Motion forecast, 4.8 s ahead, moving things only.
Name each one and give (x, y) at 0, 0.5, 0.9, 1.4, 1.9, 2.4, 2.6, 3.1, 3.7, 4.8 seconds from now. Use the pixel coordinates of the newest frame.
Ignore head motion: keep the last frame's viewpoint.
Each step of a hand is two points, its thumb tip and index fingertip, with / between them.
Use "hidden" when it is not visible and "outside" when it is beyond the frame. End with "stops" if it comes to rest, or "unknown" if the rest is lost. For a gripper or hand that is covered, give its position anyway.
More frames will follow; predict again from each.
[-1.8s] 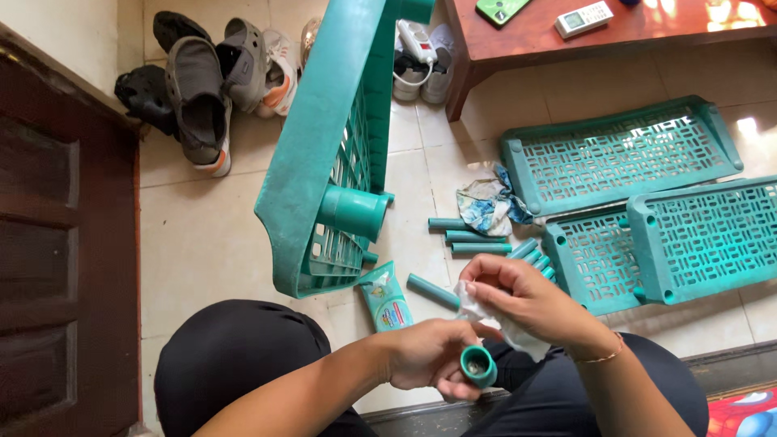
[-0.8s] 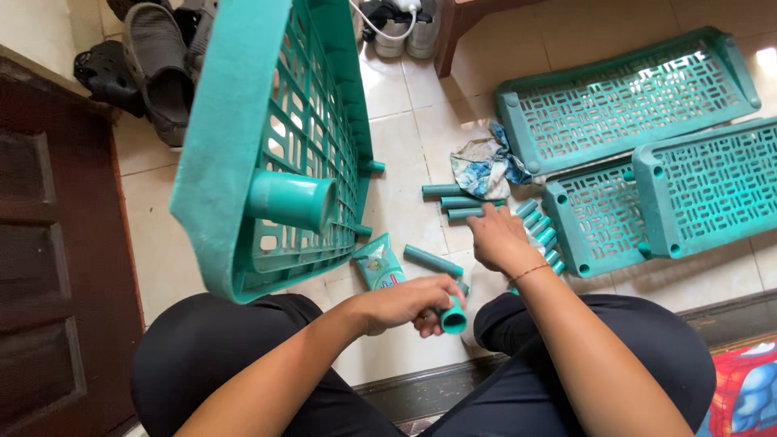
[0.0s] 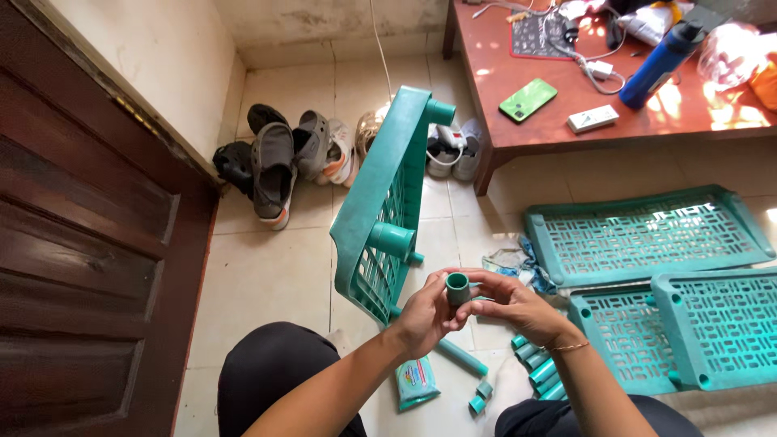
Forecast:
teal plastic rack shelf: (382, 206) (382, 206) (382, 206) (396, 257) (426, 250) (439, 254) (445, 257) stops
short teal tube connector: (458, 289) (511, 273) (549, 269) (539, 259) (546, 192) (536, 174) (535, 175) (526, 178) (529, 182) (540, 190)
left hand: (442, 273)/(462, 273) (481, 334)/(475, 291) (387, 242)/(431, 246) (422, 186)/(394, 127) (457, 217)/(447, 137) (465, 226)/(456, 140) (473, 229)/(462, 143) (479, 236)/(467, 148) (476, 237)/(467, 152) (482, 245)/(477, 155)
right hand: (473, 308)/(450, 279) (519, 288)/(510, 261) (557, 291)/(553, 253) (568, 259)/(533, 257) (561, 207)/(561, 183) (545, 190)/(553, 166) (540, 195)/(551, 169) (525, 200)/(539, 173) (535, 191)/(540, 169) (539, 190)/(539, 184)

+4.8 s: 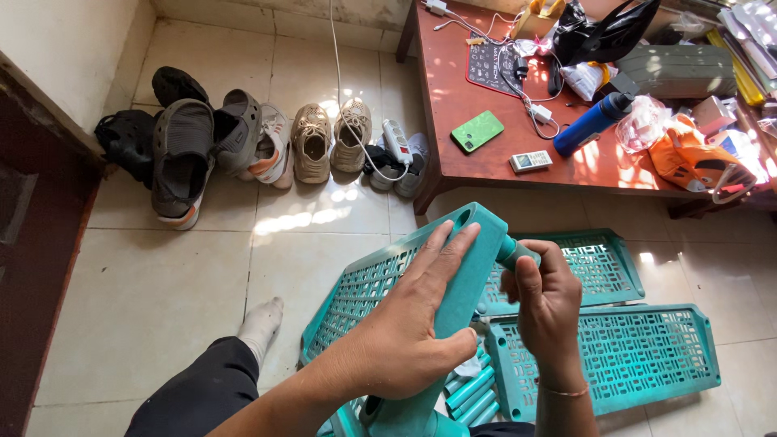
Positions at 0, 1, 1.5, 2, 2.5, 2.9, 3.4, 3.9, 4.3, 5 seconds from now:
teal plastic rack shelf: (401, 316) (414, 320) (419, 331) (424, 329) (421, 328) (415, 342) (407, 349) (408, 344) (387, 325) (382, 301)
short teal tube connector: (520, 256) (518, 267) (513, 270) (517, 274) (511, 266) (504, 260) (504, 259) (497, 251) (491, 244) (490, 233)
left hand: (471, 339)/(470, 221) (469, 348)/(470, 230) (472, 360)/(455, 239) (466, 355)/(454, 239) (479, 365)/(455, 244) (481, 362)/(458, 243) (478, 350)/(454, 239) (474, 345)/(450, 234) (440, 310)/(430, 210) (421, 232)/(403, 183)
right hand: (522, 261)/(516, 246) (502, 275)/(529, 243) (524, 266)/(519, 256) (526, 284)/(524, 260) (540, 252)/(509, 259) (531, 238)/(498, 256) (526, 246)/(508, 253) (519, 235)/(501, 250) (523, 305)/(484, 265) (397, 386)/(396, 320)

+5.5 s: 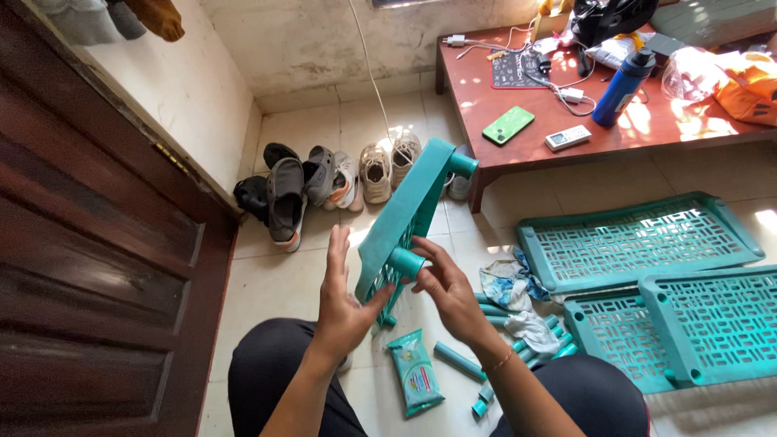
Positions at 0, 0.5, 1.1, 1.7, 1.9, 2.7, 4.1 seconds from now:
teal plastic rack shelf: (401, 231) (415, 222) (446, 223) (391, 242) (357, 231) (364, 184) (379, 201)
left hand: (392, 284)/(340, 224) (412, 266)/(385, 224) (357, 308)/(356, 317) (325, 283)/(306, 261) (312, 271)/(285, 242) (402, 243)/(381, 224) (374, 253)/(336, 212)
right hand: (421, 273)/(415, 242) (388, 314)/(408, 261) (468, 250)/(475, 240) (505, 266)/(496, 256) (479, 260)/(469, 264) (372, 246)/(391, 190) (419, 128)/(411, 113)

